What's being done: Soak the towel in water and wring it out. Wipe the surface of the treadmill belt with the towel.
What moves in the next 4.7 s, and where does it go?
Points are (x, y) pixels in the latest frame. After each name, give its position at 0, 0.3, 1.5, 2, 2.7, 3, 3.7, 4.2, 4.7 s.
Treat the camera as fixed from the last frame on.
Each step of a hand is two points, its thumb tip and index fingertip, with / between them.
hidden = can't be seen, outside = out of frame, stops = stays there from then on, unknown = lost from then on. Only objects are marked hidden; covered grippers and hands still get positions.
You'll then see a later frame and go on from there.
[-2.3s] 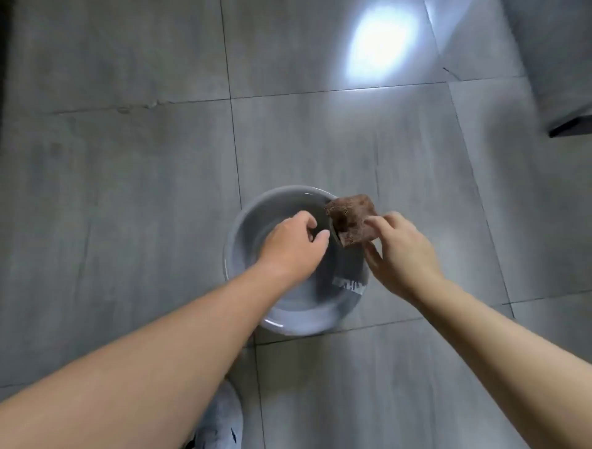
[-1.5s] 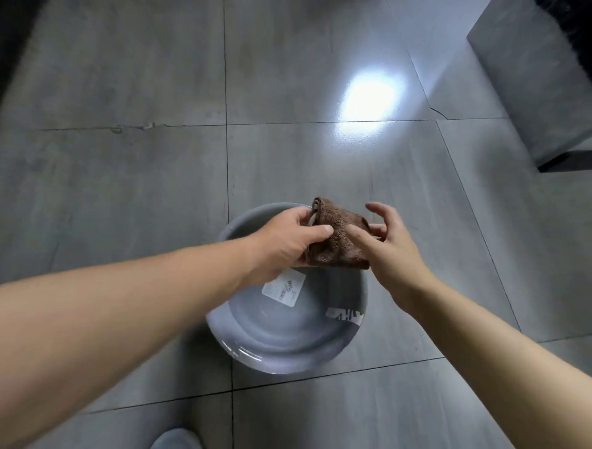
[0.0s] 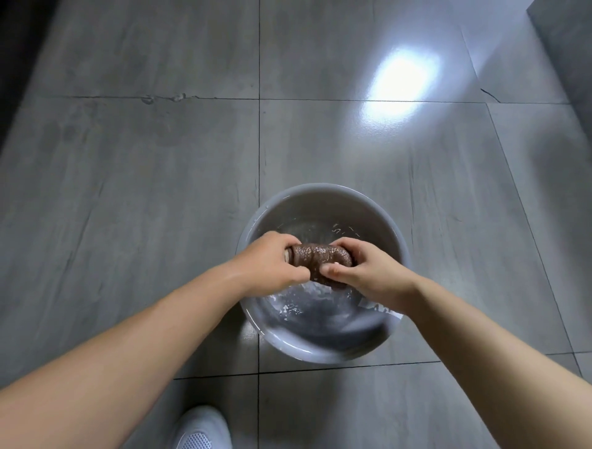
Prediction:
brown towel: (319, 260) (320, 257) (319, 257) (318, 256) (317, 255) (316, 251) (345, 250) hidden hidden
left hand: (302, 273)/(300, 269) (326, 230)/(318, 246) (321, 229)/(308, 250) (307, 230)/(309, 260) (315, 230)/(314, 248) (304, 233)/(310, 253) (273, 229)/(265, 250) unknown
right hand: (323, 271)/(325, 262) (324, 225)/(315, 247) (326, 227)/(319, 243) (319, 242)/(320, 262) (321, 242)/(314, 255) (319, 244)/(324, 260) (334, 217)/(345, 220) unknown

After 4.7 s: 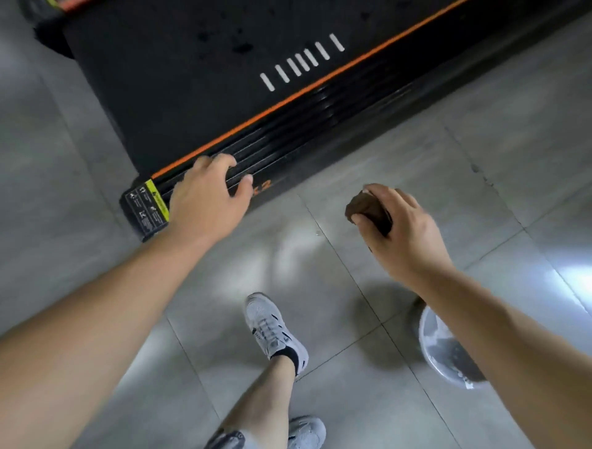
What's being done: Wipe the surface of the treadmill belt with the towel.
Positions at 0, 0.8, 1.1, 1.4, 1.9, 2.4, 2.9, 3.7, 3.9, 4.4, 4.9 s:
brown towel: (368, 211) (169, 75) (129, 68) (88, 57) (68, 20) (66, 45) (75, 67) (97, 83) (92, 60) (95, 68) (66, 61)
left hand: (248, 175)/(234, 163) (127, 95)/(121, 98) (125, 94)/(117, 92) (115, 89)/(93, 81) (110, 82)/(84, 75) (110, 86)/(85, 80) (109, 88)/(89, 84) (106, 107)/(99, 102) (111, 113)/(102, 106) (115, 120)/(105, 113) (118, 121)/(123, 116)
right hand: (358, 217)/(364, 191) (164, 79)/(158, 64) (125, 71)/(119, 58) (86, 61)/(78, 49) (64, 28)/(66, 20) (67, 56)/(68, 48) (76, 77)/(73, 69) (96, 91)/(93, 87) (90, 68)/(87, 63) (90, 76)/(93, 70) (66, 71)/(69, 63)

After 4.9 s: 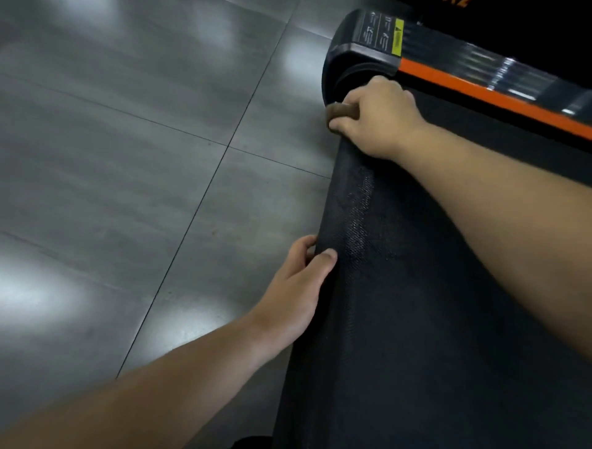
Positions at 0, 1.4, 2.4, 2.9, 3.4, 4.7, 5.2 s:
brown towel: (341, 114) (322, 219) (358, 408) outside (436, 206) (424, 113) (437, 121)
left hand: (332, 255)/(341, 247) (295, 272)/(330, 270) (341, 295)/(337, 295) (348, 281)/(329, 276) (386, 201)/(363, 172) (415, 198)/(392, 146) (414, 199)/(390, 150)
right hand: (327, 123)/(339, 118) (307, 219)/(318, 209) (348, 433)/(331, 394) outside (420, 211)/(411, 199) (405, 114)/(416, 121) (440, 120)/(447, 117)

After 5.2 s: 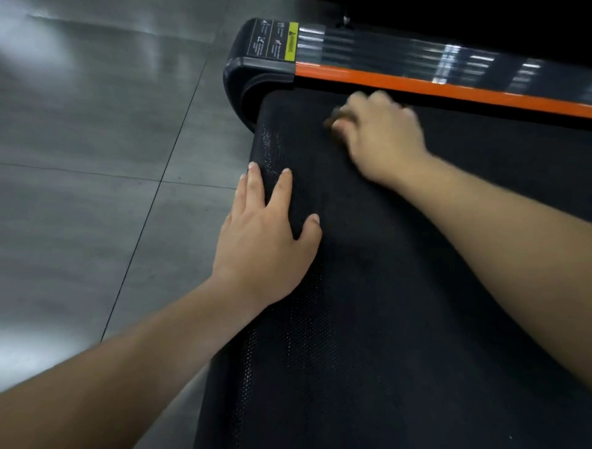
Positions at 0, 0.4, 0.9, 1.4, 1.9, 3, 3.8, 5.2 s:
brown towel: (339, 118) (354, 123) (330, 183) (308, 235) (356, 248) (392, 325) (399, 180) (362, 129)
left hand: (315, 210)/(285, 161) (310, 212)/(284, 162) (289, 232)/(275, 185) (271, 240)/(274, 198) (270, 239)/(277, 200) (307, 243)/(295, 212) (328, 221)/(310, 186) (346, 227)/(321, 184)
right hand: (340, 118)/(350, 111) (347, 119)/(356, 120) (326, 183)/(338, 187) (305, 238)/(316, 228) (348, 252)/(363, 247) (393, 331)/(387, 304) (396, 186)/(398, 162) (357, 134)/(364, 117)

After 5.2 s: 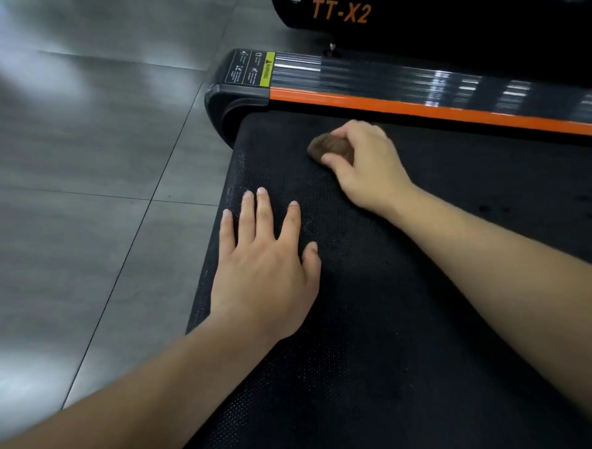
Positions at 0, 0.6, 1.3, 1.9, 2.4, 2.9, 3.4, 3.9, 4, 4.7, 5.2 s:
brown towel: (330, 148) (346, 122) (362, 176) (371, 206) (365, 242) (335, 410) outside (442, 336) (405, 414) (435, 253) (382, 280)
left hand: (309, 241)/(289, 200) (312, 242)/(290, 200) (308, 241)/(290, 197) (297, 238)/(289, 199) (288, 270)/(290, 228) (282, 272)/(290, 232) (293, 275)/(291, 234) (314, 282)/(306, 244) (328, 270)/(322, 231) (333, 262)/(325, 221) (333, 265)/(329, 222)
right hand: (326, 153)/(333, 137) (338, 129)/(348, 114) (360, 181)/(371, 168) (369, 208)/(377, 198) (362, 248)/(371, 238) (337, 431)/(339, 404) outside/(355, 442) (428, 344)/(431, 323) (408, 427)/(407, 400) (426, 258)/(431, 241) (380, 289)/(377, 269)

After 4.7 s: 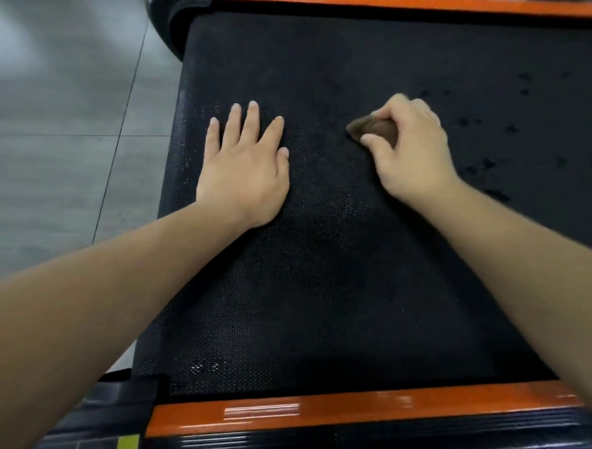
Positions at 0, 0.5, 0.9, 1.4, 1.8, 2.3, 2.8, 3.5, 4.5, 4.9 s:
brown towel: (373, 130) (324, 155) (322, 128) (361, 42) (360, 15) (356, 28) (378, 42) (369, 106) (385, 165) (388, 229)
left hand: (280, 145)/(274, 113) (281, 149)/(277, 113) (296, 150)/(283, 114) (312, 156)/(292, 112) (314, 156)/(294, 112) (314, 155)/(294, 111) (315, 156)/(293, 110) (314, 156)/(293, 111) (313, 160)/(292, 116) (313, 160)/(292, 118)
right hand: (364, 134)/(370, 120) (321, 162)/(320, 147) (316, 143)/(315, 129) (354, 49)/(364, 35) (355, 19)/(370, 7) (352, 31)/(363, 19) (372, 49)/(383, 40) (359, 121)/(369, 110) (380, 173)/(391, 164) (379, 240)/(392, 233)

